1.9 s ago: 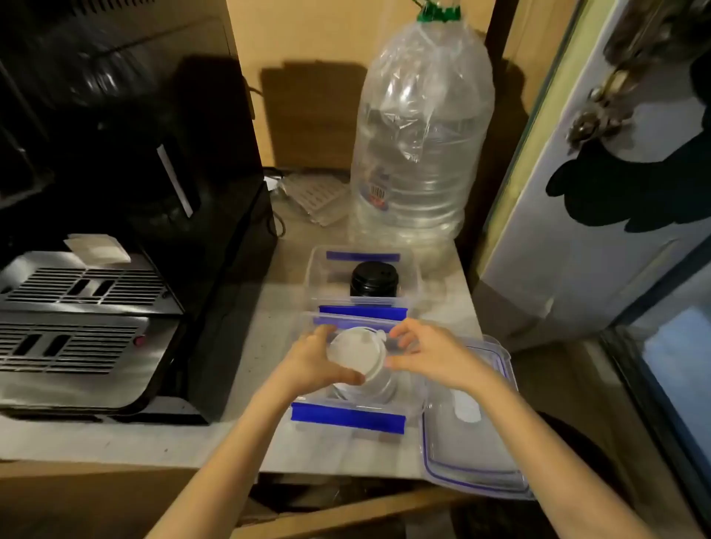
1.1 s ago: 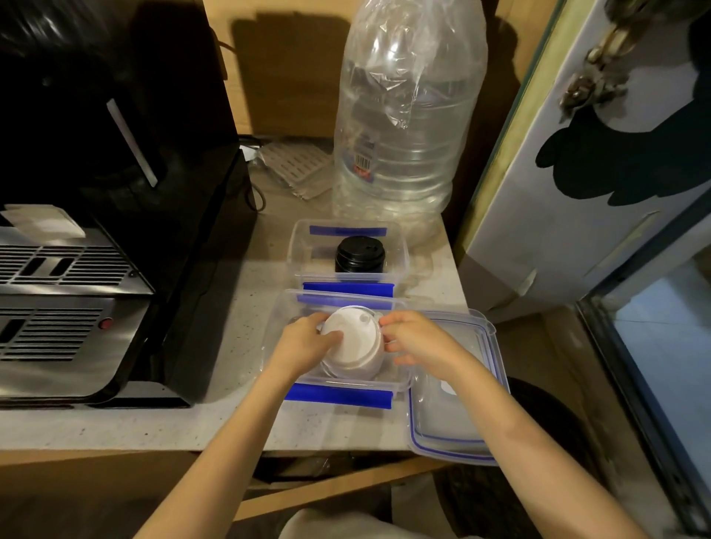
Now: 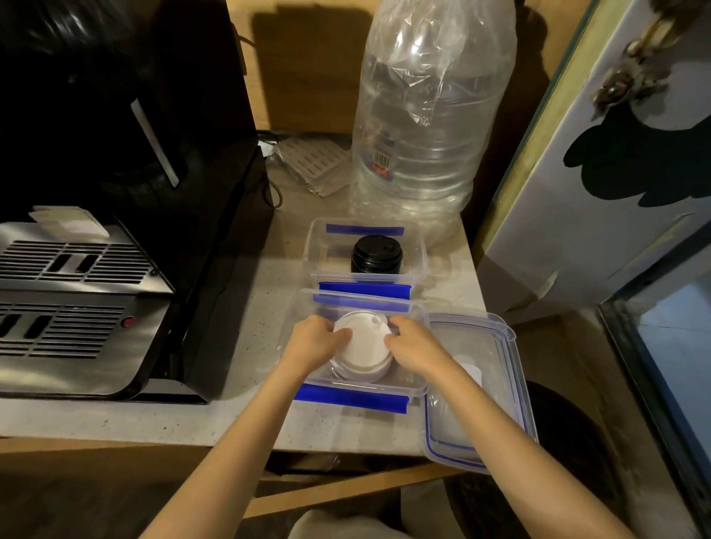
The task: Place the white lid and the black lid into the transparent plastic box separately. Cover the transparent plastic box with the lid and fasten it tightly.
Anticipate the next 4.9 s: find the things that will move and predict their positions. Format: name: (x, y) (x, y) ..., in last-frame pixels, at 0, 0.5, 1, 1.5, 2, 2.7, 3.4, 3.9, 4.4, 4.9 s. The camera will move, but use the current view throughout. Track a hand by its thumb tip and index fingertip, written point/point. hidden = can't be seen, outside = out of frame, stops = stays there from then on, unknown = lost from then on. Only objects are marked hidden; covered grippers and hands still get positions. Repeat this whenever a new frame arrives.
small clear blue-rimmed box lid: (475, 386) (475, 386) (475, 386) (475, 386) (475, 386) (475, 386) (471, 380) (485, 289) (385, 237) (363, 247)
left hand: (351, 327)/(342, 326) (360, 242)/(356, 242) (370, 237)/(363, 247) (367, 252)/(359, 248) (364, 251)/(359, 251) (494, 346)/(492, 333) (494, 480)/(512, 462) (498, 306)/(506, 290) (324, 209)/(338, 208) (318, 225)/(319, 226)
right hand: (382, 333)/(379, 319) (424, 243)/(412, 240) (388, 237)/(391, 247) (383, 255)/(389, 245) (384, 246)/(389, 239) (490, 309)/(486, 301) (526, 353)/(536, 376) (513, 237)/(502, 247) (442, 227)/(446, 220) (412, 229)/(421, 222)

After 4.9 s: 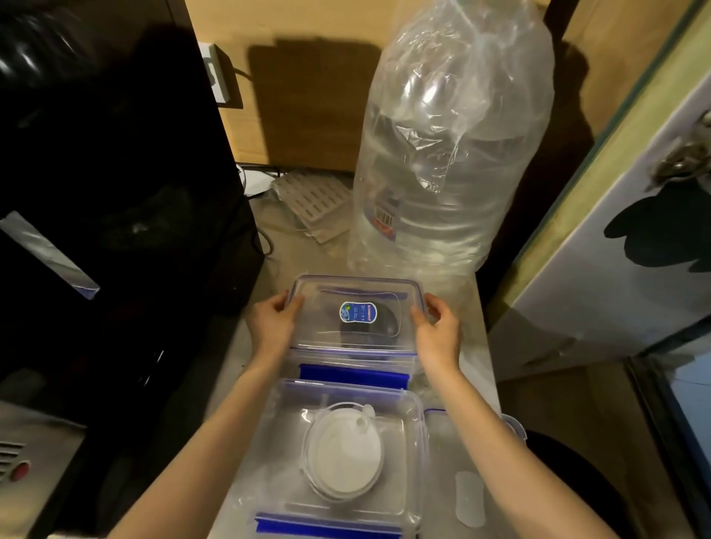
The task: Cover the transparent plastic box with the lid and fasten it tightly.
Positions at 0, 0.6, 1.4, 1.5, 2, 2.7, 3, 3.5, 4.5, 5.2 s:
left hand: (303, 294)/(304, 295) (307, 293)/(297, 278) (314, 321)/(300, 310) (313, 320)/(301, 312) (291, 321)/(277, 320) (314, 337)/(308, 349) (312, 338)/(285, 307) (324, 356)/(307, 317) (334, 308)/(320, 306) (355, 275)/(348, 284)
right hand: (415, 303)/(426, 292) (417, 310)/(428, 299) (403, 328)/(408, 348) (403, 327)/(406, 350) (408, 355)/(405, 369) (401, 349)/(407, 363) (406, 349)/(435, 329) (392, 360)/(426, 318) (393, 319)/(396, 319) (366, 283)/(372, 289)

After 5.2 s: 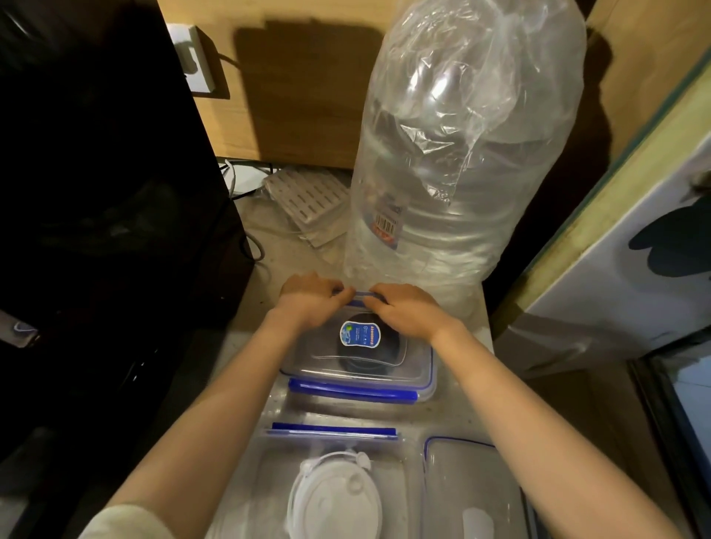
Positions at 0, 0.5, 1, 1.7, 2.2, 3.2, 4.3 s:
large clear blue-rimmed box lid: (478, 506) (478, 506) (478, 506) (478, 506) (478, 506) (485, 505) (342, 446)
left hand: (352, 287)/(345, 295) (345, 279)/(337, 281) (352, 286)/(331, 304) (347, 287)/(332, 295) (349, 288)/(331, 298) outside (240, 483)/(236, 446)
right hand: (364, 297)/(371, 302) (361, 295)/(374, 283) (362, 295)/(373, 296) (375, 301)/(395, 285) (395, 310)/(401, 312) (574, 507)/(563, 490) (419, 486)/(423, 443)

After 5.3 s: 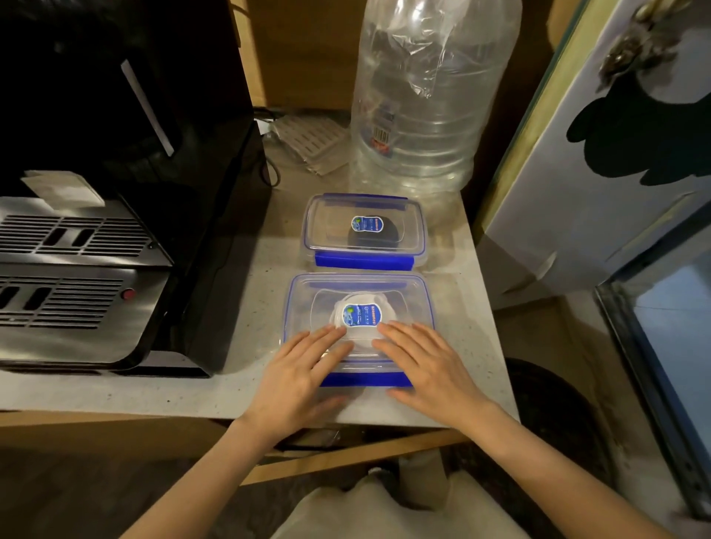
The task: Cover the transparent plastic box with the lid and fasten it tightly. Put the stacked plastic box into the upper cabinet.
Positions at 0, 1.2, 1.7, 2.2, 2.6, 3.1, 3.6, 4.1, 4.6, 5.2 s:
stack of white cup lids: (363, 321) (363, 321) (363, 321) (363, 321) (363, 321) (363, 321) (376, 231) (375, 200) (375, 204) (383, 216)
large clear box with blue clips: (359, 337) (359, 332) (365, 349) (366, 347) (366, 347) (368, 347) (372, 240) (373, 208) (374, 209) (379, 222)
small clear box with blue clips: (364, 236) (364, 236) (364, 236) (364, 236) (364, 236) (364, 236) (364, 236) (364, 236) (370, 242) (377, 257)
small clear blue-rimmed box lid: (366, 224) (366, 224) (366, 224) (366, 224) (366, 224) (366, 224) (366, 224) (366, 224) (371, 233) (378, 247)
large clear blue-rimmed box lid: (360, 318) (360, 317) (365, 335) (367, 333) (367, 333) (368, 333) (373, 222) (372, 191) (371, 196) (380, 206)
left hand: (344, 403)/(350, 345) (317, 274)/(303, 259) (329, 281)/(323, 281) (333, 283)/(328, 270) (329, 282)/(326, 271) (298, 326)/(288, 309) (293, 196)/(290, 186) (310, 169)/(300, 166) (303, 202)/(295, 222) (389, 228)/(345, 225)
right hand: (387, 395)/(377, 341) (411, 279)/(416, 272) (410, 283)/(407, 284) (394, 287)/(398, 272) (396, 286)/(397, 276) (423, 287)/(419, 282) (437, 184)/(435, 182) (423, 161)/(416, 161) (428, 153)/(416, 164) (449, 185)/(429, 204)

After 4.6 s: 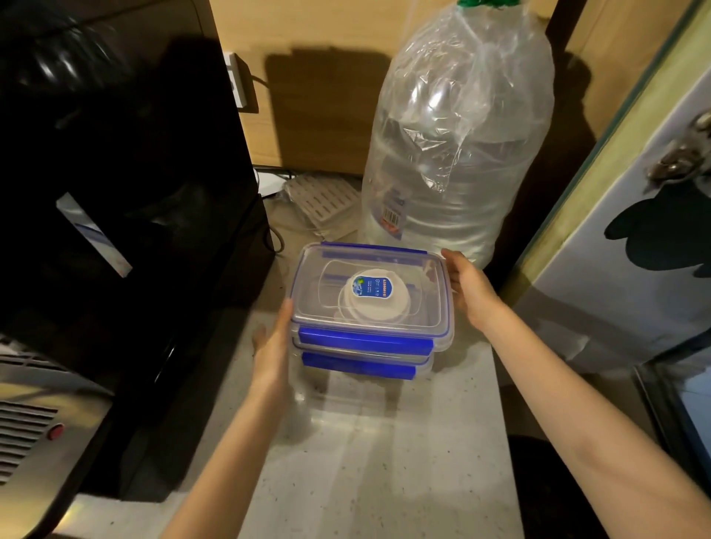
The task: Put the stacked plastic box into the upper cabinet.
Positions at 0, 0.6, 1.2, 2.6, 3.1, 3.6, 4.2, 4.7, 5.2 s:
stack of white cup lids: (375, 298) (384, 313) (387, 335) hidden hidden hidden hidden hidden hidden
large clear box with blue clips: (372, 308) (377, 324) (390, 346) hidden hidden hidden hidden hidden hidden
small clear box with blue clips: (361, 357) (367, 380) (382, 414) hidden hidden hidden hidden hidden hidden
small clear blue-rimmed box lid: (362, 348) (369, 370) (384, 404) hidden hidden hidden hidden hidden hidden
large clear blue-rimmed box lid: (372, 289) (380, 303) (390, 318) hidden hidden hidden hidden hidden hidden
left hand: (289, 302)/(284, 313) (380, 358)/(336, 329) (333, 336)/(352, 344) unknown
right hand: (439, 248)/(425, 258) (461, 286)/(438, 300) (441, 392)/(440, 389) unknown

